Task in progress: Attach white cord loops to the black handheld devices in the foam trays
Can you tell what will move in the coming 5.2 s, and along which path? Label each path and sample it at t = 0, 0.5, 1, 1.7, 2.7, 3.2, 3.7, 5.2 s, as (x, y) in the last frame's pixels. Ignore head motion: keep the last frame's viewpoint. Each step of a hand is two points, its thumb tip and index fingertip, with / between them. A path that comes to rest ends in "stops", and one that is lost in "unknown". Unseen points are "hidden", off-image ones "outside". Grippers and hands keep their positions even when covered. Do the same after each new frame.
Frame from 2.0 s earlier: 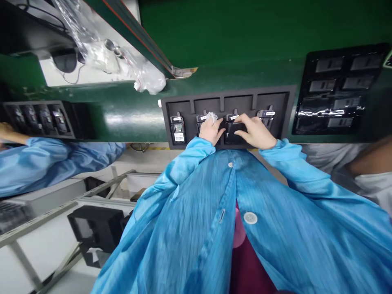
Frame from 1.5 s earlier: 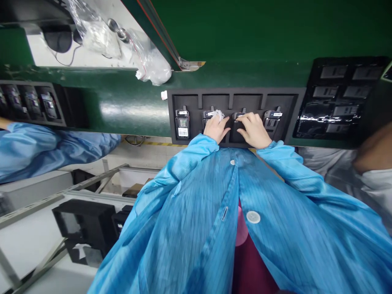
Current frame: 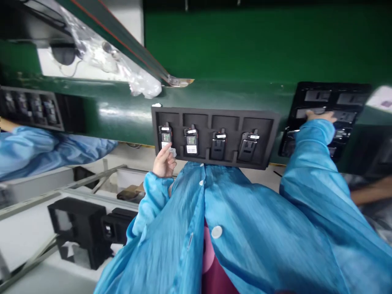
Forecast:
bunch of white cord loops: (172, 152) (163, 122) (177, 121) (174, 122) (152, 161) (145, 156) hidden (143, 138)
black battery cover: (280, 122) (235, 123) (190, 146) stops
black battery cover: hidden hidden hidden hidden hidden hidden (195, 122) (158, 146)
left hand: (170, 152)/(171, 144) (178, 134)/(181, 130) (185, 135)/(189, 127) (184, 135)/(188, 128) (170, 159)/(167, 155) (162, 156)/(157, 149) (158, 132)/(153, 135) (162, 142)/(158, 141)

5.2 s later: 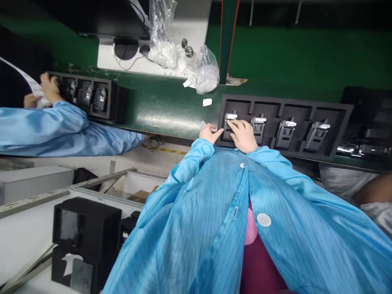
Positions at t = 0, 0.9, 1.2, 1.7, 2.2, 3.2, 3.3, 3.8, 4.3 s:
black foam tray with four devices: (279, 127) (280, 125) (283, 128) (309, 107) (311, 56) (326, 39) stops
bunch of white cord loops: (203, 125) (203, 132) (205, 130) (215, 115) (238, 58) (293, 88) (297, 99) (311, 123) (300, 128)
black battery cover: (284, 137) (282, 137) (282, 136) (316, 114) (317, 63) (329, 47) stops
black battery cover: (257, 132) (251, 135) (251, 134) (272, 117) (283, 66) (305, 46) stops
black battery cover: (230, 129) (229, 128) (230, 128) (248, 111) (259, 61) (280, 46) stops
left hand: (222, 130)/(215, 130) (218, 133)/(213, 135) (216, 138)/(213, 137) (228, 125)/(223, 125) (249, 70)/(242, 71) (280, 81)/(287, 91) (280, 90)/(289, 101) (308, 110)/(317, 120) (298, 118)/(309, 123)
right hand: (234, 134)/(230, 120) (325, 148)/(327, 149) (316, 155)/(324, 150) (359, 133)/(359, 128) (345, 86)/(352, 84) unknown

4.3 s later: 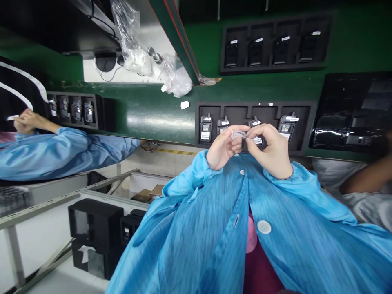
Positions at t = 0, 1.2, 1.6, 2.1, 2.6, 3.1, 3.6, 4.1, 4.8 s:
bunch of white cord loops: (237, 135) (266, 129) (268, 130) (267, 129) (270, 125) (272, 125) (261, 131) (243, 132) (240, 135)
left hand: (232, 126)/(247, 129) (279, 142)/(279, 132) (279, 143)/(280, 133) (279, 143)/(278, 132) (282, 140)/(281, 125) (277, 141)/(281, 127) (261, 134)/(265, 122) (243, 134)/(250, 123) (248, 144)/(250, 139)
right hand: (250, 141)/(251, 140) (289, 126)/(290, 127) (289, 126)/(291, 126) (287, 144)/(286, 134) (282, 139)/(290, 125) (281, 139)/(291, 126) (284, 135)/(286, 127) (253, 137)/(253, 137) (258, 131)/(259, 131)

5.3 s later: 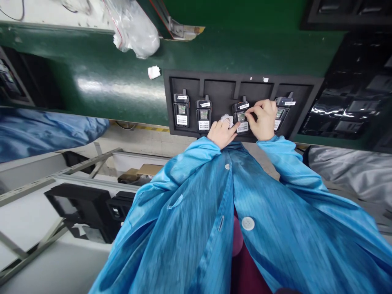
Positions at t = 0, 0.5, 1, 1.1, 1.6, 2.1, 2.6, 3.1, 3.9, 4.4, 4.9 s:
bunch of white cord loops: (227, 121) (227, 120) (226, 118) (226, 116) (220, 114) (227, 119) (203, 123) (196, 121) (191, 118) stops
black handheld device with white labels: (241, 116) (241, 116) (241, 116) (241, 116) (241, 116) (250, 117) stops
left hand: (235, 135)/(239, 122) (236, 134)/(240, 121) (236, 133)/(238, 118) (236, 132)/(237, 116) (236, 129)/(230, 115) (227, 122)/(235, 103) (202, 128)/(210, 104) (189, 116)/(204, 103) (197, 133)/(204, 124) (200, 133)/(205, 122) (200, 131)/(204, 120)
right hand: (246, 114)/(248, 113) (249, 115)/(250, 109) (246, 130)/(245, 119) (245, 128)/(246, 114) (244, 136)/(248, 121) (246, 132)/(249, 123) (211, 128)/(215, 125) (201, 135)/(204, 133) (209, 115)/(212, 115) (209, 113)/(212, 114) (212, 116)/(214, 111)

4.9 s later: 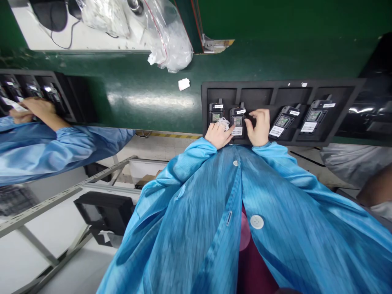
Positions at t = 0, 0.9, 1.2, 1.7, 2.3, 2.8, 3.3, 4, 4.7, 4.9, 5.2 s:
bunch of white cord loops: (223, 123) (223, 119) (221, 120) (213, 118) (211, 130) (208, 130) (209, 128) (181, 120) (203, 121) (207, 122) (203, 122)
left hand: (232, 135)/(234, 125) (235, 134)/(233, 118) (233, 135)/(233, 120) (224, 129)/(228, 115) (210, 137)/(217, 117) (206, 136)/(215, 118) (206, 125)/(210, 117) (194, 123)/(200, 122) (214, 134)/(215, 124) stops
right hand: (246, 121)/(247, 116) (240, 133)/(241, 118) (241, 135)/(242, 120) (240, 135)/(241, 124) (220, 132)/(222, 133) (216, 131)/(217, 132) (218, 135)/(219, 135) (220, 125)/(220, 127) (222, 116)/(224, 117) stops

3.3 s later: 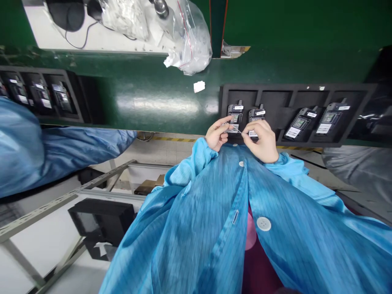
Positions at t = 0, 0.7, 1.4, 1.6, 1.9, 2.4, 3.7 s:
bunch of white cord loops: (232, 128) (201, 120) (219, 122) (223, 123) (220, 123) (220, 121) (218, 116)
left hand: (230, 125)/(232, 117) (214, 124)/(219, 122) (232, 135)/(231, 126) (231, 136)/(233, 127) (231, 134)/(231, 125) (232, 134)/(232, 123) (233, 130)/(230, 116)
right hand: (244, 134)/(245, 134) (240, 125)/(240, 127) (240, 117)/(241, 118) (240, 116)/(241, 118) (240, 115)/(241, 117) (243, 127)/(237, 121) (238, 128)/(238, 115)

